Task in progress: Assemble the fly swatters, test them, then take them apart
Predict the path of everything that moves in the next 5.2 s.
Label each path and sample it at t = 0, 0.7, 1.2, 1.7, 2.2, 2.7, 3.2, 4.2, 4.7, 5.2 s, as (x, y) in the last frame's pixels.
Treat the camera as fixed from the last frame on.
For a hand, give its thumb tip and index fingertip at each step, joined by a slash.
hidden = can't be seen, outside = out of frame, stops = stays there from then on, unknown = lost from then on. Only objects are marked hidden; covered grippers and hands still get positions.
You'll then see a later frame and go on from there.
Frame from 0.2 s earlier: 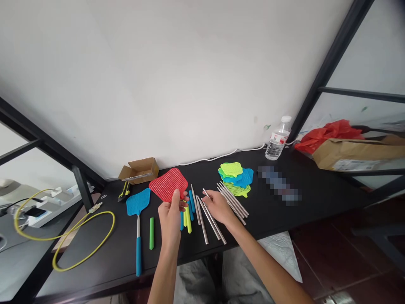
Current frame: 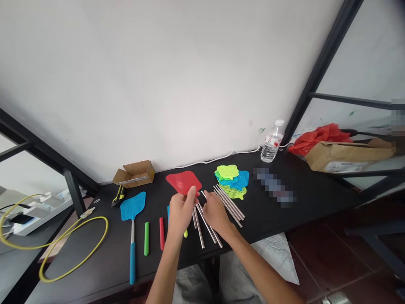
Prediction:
red swatter head: (184, 182) (226, 171) stops
blue swatter head: (133, 206) (133, 206) (139, 201) (197, 177) (199, 172) (182, 194) (171, 203) (210, 172) (241, 175) (244, 178)
metal rod: (133, 234) (133, 234) (126, 231) (190, 221) (211, 225) (206, 248) (204, 257) hidden hidden hidden
blue handle grip: (132, 263) (132, 263) (117, 250) (132, 245) (146, 241) stops
left hand: (196, 187)/(200, 197) (185, 191)/(181, 197) (131, 237)/(128, 243) (200, 228)/(204, 235) (159, 232)/(153, 223) (170, 227)/(170, 216) (187, 214)/(193, 212) (223, 181)/(223, 193) (228, 192)/(222, 192) (238, 246)/(227, 206)
right hand: (207, 204)/(202, 193) (206, 205)/(202, 195) (202, 203)/(197, 197) (198, 206)/(196, 216) (214, 196)/(208, 192) (197, 212)/(197, 230) (189, 224)/(192, 243) (205, 208)/(198, 200) (239, 191)/(237, 183) (224, 188)/(222, 178)

